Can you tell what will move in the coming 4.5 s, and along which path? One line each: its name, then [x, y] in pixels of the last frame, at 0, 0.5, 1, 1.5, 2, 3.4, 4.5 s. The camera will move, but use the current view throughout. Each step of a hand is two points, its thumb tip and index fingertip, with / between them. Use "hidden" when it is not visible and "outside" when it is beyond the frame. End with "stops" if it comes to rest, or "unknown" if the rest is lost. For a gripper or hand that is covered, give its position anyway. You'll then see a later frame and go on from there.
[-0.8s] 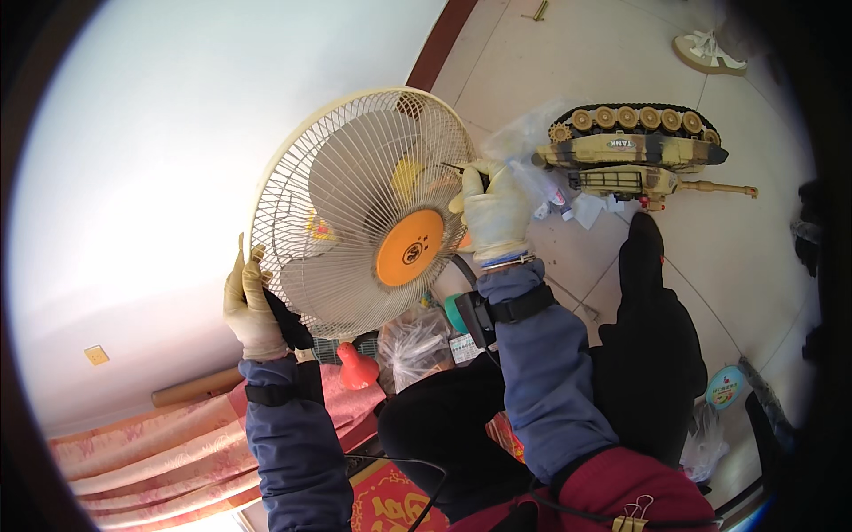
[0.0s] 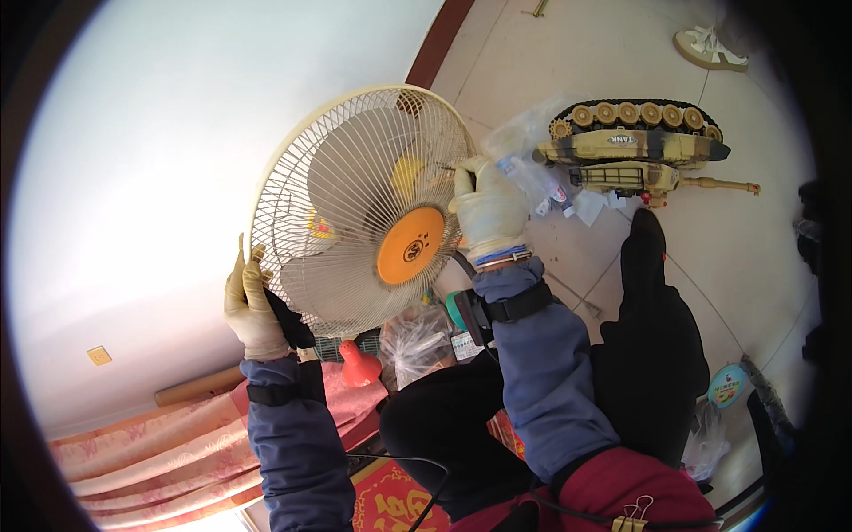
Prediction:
small thin black brush: [454, 168] [455, 172] [456, 165] [469, 171] [463, 170] [467, 171] [458, 198]
right hand: [456, 171]/[459, 177] [454, 176]/[457, 177] [460, 172]/[464, 178] [477, 171]/[476, 176] [470, 171]/[469, 178] [482, 171]/[476, 174] [471, 184]/[469, 191]

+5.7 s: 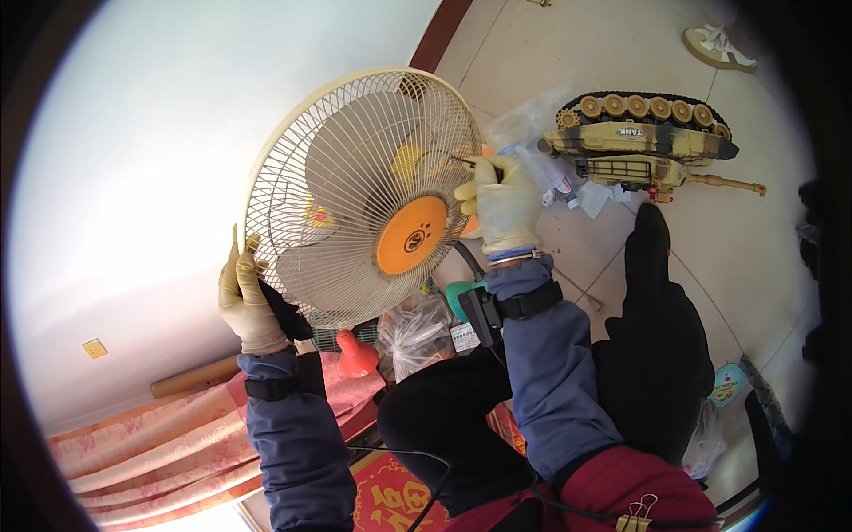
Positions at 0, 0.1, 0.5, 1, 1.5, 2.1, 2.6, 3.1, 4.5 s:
small thin black brush: [469, 161] [489, 159] [463, 174] [457, 185] [461, 180] [480, 182] [461, 192] [479, 182] [489, 207]
black cloth: [285, 314] [285, 313] [285, 312] [286, 312] [285, 312] [280, 315] [288, 280] [285, 283] [293, 292]
left hand: [241, 255]/[241, 236] [241, 254]/[241, 237] [242, 255]/[243, 236] [242, 254]/[243, 235] [241, 254]/[241, 234] [246, 249]/[244, 235] [288, 206]/[238, 161] [273, 203]/[233, 174] [257, 220]/[237, 185]
right hand: [479, 162]/[475, 166] [494, 160]/[488, 165] [479, 172]/[474, 177] [461, 180]/[458, 185] [472, 177]/[463, 183] [490, 179]/[480, 179] [462, 193]/[459, 195] [483, 185]/[479, 187] [508, 153]/[503, 153]

